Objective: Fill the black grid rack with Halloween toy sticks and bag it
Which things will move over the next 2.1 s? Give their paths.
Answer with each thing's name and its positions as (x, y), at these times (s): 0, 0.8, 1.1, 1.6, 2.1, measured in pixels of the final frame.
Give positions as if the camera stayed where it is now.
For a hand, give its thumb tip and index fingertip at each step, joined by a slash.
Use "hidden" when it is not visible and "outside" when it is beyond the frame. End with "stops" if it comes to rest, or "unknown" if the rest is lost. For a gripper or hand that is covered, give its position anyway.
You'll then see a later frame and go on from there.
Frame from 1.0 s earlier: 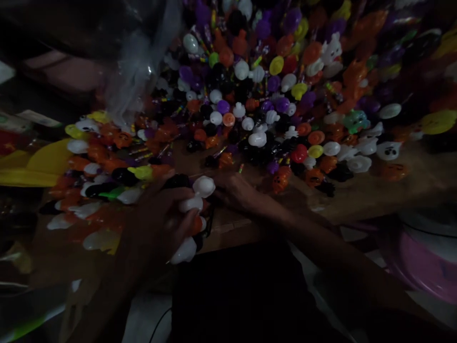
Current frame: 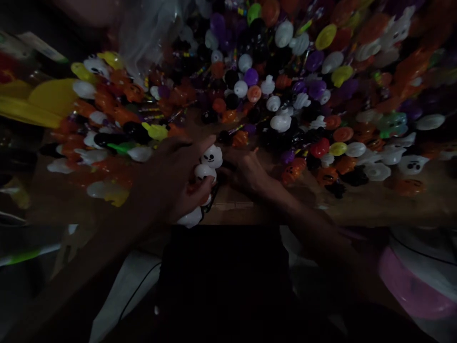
white ghost toy stick: (212, 157) hidden hidden (220, 150) (220, 150)
black grid rack of toy sticks: (198, 189) (194, 185) (189, 181) (184, 174) (175, 187)
left hand: (209, 174)/(217, 138) (228, 161)/(229, 151) (221, 160)/(227, 160) outside/(48, 124) (152, 217)/(171, 205)
right hand: (215, 168)/(209, 165) (223, 170)/(220, 175) (231, 165)/(225, 171) (222, 168)/(228, 175) (228, 192)/(224, 195)

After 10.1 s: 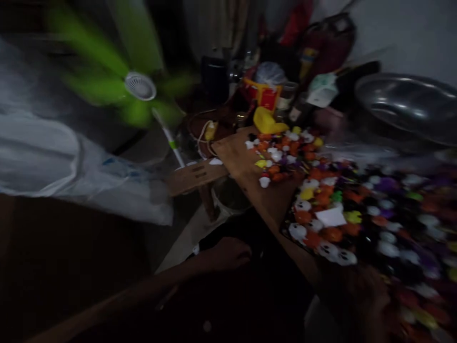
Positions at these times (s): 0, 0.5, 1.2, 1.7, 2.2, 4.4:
clear plastic bag: hidden hidden hidden (345, 160) (351, 161) (368, 93)
left hand: (248, 260)/(252, 259) (265, 207)/(268, 208) (339, 148)/(340, 148) (344, 154)/(339, 151) (348, 156)/(343, 152) (429, 5)/(401, 31)

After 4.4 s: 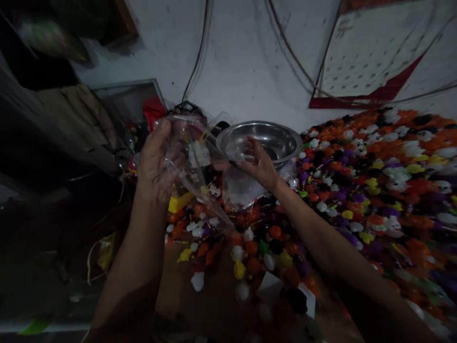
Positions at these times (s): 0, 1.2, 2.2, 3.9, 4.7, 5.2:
clear plastic bag: (194, 171) (224, 238) (246, 163) hidden (252, 191) (252, 200)
left hand: (170, 120)/(174, 131) (243, 141)/(237, 144) (290, 198)/(278, 186) unknown
right hand: (236, 163)/(242, 137) (252, 159)/(256, 170) (244, 141)/(255, 147) unknown

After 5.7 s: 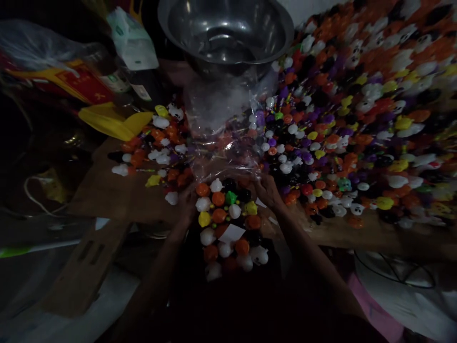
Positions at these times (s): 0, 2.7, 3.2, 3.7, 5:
black grid rack of toy sticks: (228, 230) (235, 220) stops
clear plastic bag: (226, 141) (229, 150) (230, 146) (230, 145) (236, 161)
left hand: (200, 183)/(202, 184) (208, 201)/(202, 190) (209, 198)/(206, 195) (201, 179)/(199, 171) (192, 234)/(195, 231)
right hand: (250, 171)/(255, 183) (255, 185)/(254, 180) (260, 177)/(256, 179) (256, 178)/(253, 178) (268, 236)/(260, 234)

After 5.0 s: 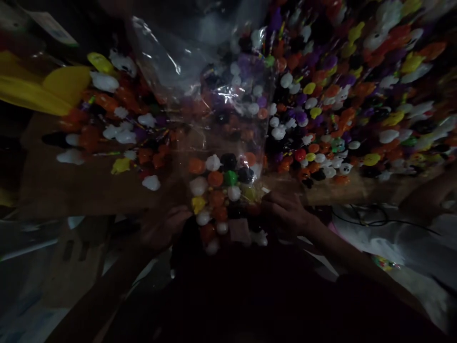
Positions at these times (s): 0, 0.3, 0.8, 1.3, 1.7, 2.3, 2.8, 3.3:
black grid rack of toy sticks: (226, 200) (226, 200) (232, 193) (232, 186) (231, 193) (229, 190) (227, 190) (232, 190)
clear plastic bag: (221, 129) (228, 145) (227, 153) (228, 149) (229, 157) (228, 153) (228, 147) (230, 144)
white paper label: (239, 231) (239, 231) (239, 231) (239, 231) (239, 231) (242, 208) (240, 200) (238, 194)
left hand: (184, 218)/(187, 214) (195, 225)/(200, 228) (204, 233)/(205, 238) (223, 218)/(220, 204) (223, 205)/(226, 203) (229, 192)/(233, 185) (234, 197)/(239, 192) (192, 210)/(189, 199)
right hand: (265, 209)/(256, 209) (269, 221)/(260, 220) (270, 221)/(268, 226) (255, 242)/(251, 219) (262, 225)/(250, 220) (247, 204)/(253, 200) (243, 182)/(245, 180) (271, 201)/(267, 187)

